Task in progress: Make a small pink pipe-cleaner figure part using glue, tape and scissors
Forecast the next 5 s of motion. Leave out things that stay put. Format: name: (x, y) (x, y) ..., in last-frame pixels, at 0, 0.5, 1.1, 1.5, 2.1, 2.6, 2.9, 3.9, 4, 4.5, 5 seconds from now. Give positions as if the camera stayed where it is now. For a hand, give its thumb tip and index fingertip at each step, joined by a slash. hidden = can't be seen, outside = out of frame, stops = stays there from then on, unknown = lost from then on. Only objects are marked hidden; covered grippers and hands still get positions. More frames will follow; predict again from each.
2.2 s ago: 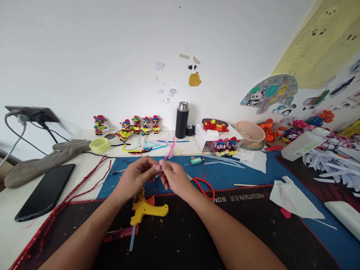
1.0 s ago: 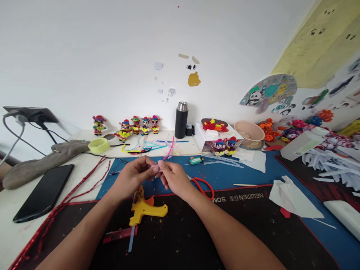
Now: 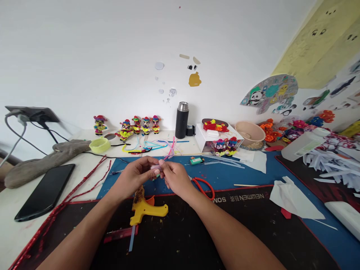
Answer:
small pink pipe-cleaner piece: (157, 167) (158, 168) (131, 151) (125, 146) (126, 147) (127, 147) (128, 148) (137, 153) (140, 153) (151, 162) (144, 156)
short green pipe-cleaner piece: hidden hidden (157, 176) (157, 176) (157, 176) (152, 179) (153, 177) (154, 175) (154, 172) (158, 163) (157, 166)
left hand: (162, 168)/(160, 167) (163, 168)/(158, 174) (132, 146)/(130, 147) (122, 146)/(126, 144) (125, 145)/(128, 145) (127, 145)/(129, 146) (128, 144)/(129, 146) (140, 150)/(140, 150) (143, 152)/(144, 151) (154, 161)/(154, 160) (148, 155)/(148, 155)
right hand: (160, 158)/(162, 176) (157, 160)/(160, 178) (172, 149)/(171, 159) (165, 160)/(165, 164) (153, 181)/(157, 180) (157, 177)/(158, 178) (161, 170)/(161, 171) (158, 175)/(159, 176) (158, 172)/(160, 174) (159, 163)/(161, 166) (158, 168)/(160, 170)

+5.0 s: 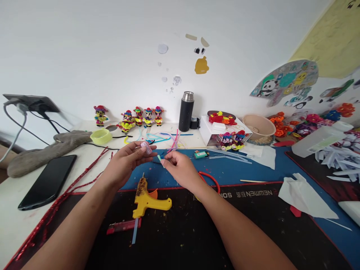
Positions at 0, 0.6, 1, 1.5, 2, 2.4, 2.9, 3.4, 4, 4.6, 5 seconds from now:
small pink pipe-cleaner piece: (146, 149) (144, 147) (137, 144) (135, 142) (128, 139) (142, 145) (147, 148) stops
short green pipe-cleaner piece: (160, 159) (157, 174) stops
yellow hot glue gun: (149, 202) (149, 202) (147, 202) (145, 199) (168, 151) (176, 149) (175, 152) (174, 153) stops
left hand: (151, 147)/(150, 148) (147, 145)/(148, 146) (142, 142)/(142, 144) (138, 139)/(138, 144) (130, 137)/(130, 138) (143, 144)/(145, 143) (147, 147)/(148, 144) stops
right hand: (161, 161)/(163, 164) (158, 171)/(158, 170) (143, 215)/(152, 195) (145, 212)/(152, 198) (164, 154)/(163, 159) (171, 148)/(167, 153) (166, 148)/(163, 162) (163, 151)/(164, 166) (163, 151)/(165, 168) (165, 149)/(166, 167) (162, 152)/(165, 170)

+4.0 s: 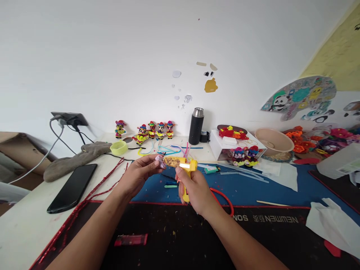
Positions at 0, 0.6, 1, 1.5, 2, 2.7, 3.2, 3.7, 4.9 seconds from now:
small pink pipe-cleaner piece: (160, 161) (161, 161) (160, 160) (159, 160) (158, 159) (158, 159) (157, 159) (155, 156) (153, 155)
left hand: (162, 162)/(162, 158) (161, 162)/(162, 158) (161, 161)/(161, 157) (161, 162)/(162, 158) (159, 159)/(159, 156) (158, 160)/(159, 155) (158, 159)/(159, 155) (156, 157)/(157, 152) (153, 155)/(153, 151)

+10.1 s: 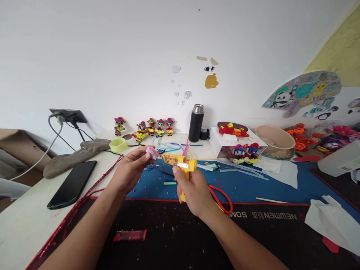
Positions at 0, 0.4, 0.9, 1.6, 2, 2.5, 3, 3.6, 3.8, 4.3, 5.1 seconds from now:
small pink pipe-cleaner piece: (152, 152) (154, 154) (157, 156) (159, 158) (159, 158) (152, 152) (145, 148) (149, 150) (149, 151) (154, 153) (165, 162)
short green pipe-cleaner piece: (170, 183) (170, 183) (170, 183) (170, 183) (170, 183) (170, 183) (170, 183) (170, 183) (169, 183) (168, 184) (167, 170)
yellow hot glue gun: (183, 165) (183, 165) (184, 165) (184, 164) (184, 165) (185, 163) (159, 194) (152, 210) (154, 214) stops
left hand: (152, 153)/(153, 148) (154, 155)/(155, 149) (157, 157)/(158, 152) (160, 159)/(160, 154) (160, 159)/(160, 155) (153, 152)/(154, 149) (147, 148)/(148, 146) (150, 149)/(151, 147) (150, 150)/(152, 148) (155, 152)/(157, 153) (167, 162)/(167, 160)
right hand: (172, 165)/(177, 183) (172, 165)/(178, 184) (173, 164)/(177, 182) (173, 164)/(177, 183) (174, 165)/(177, 182) (174, 163)/(173, 175) (157, 199)/(163, 196) (148, 219)/(159, 208) (162, 192)/(163, 193) (172, 185)/(172, 184) (169, 172)/(171, 175)

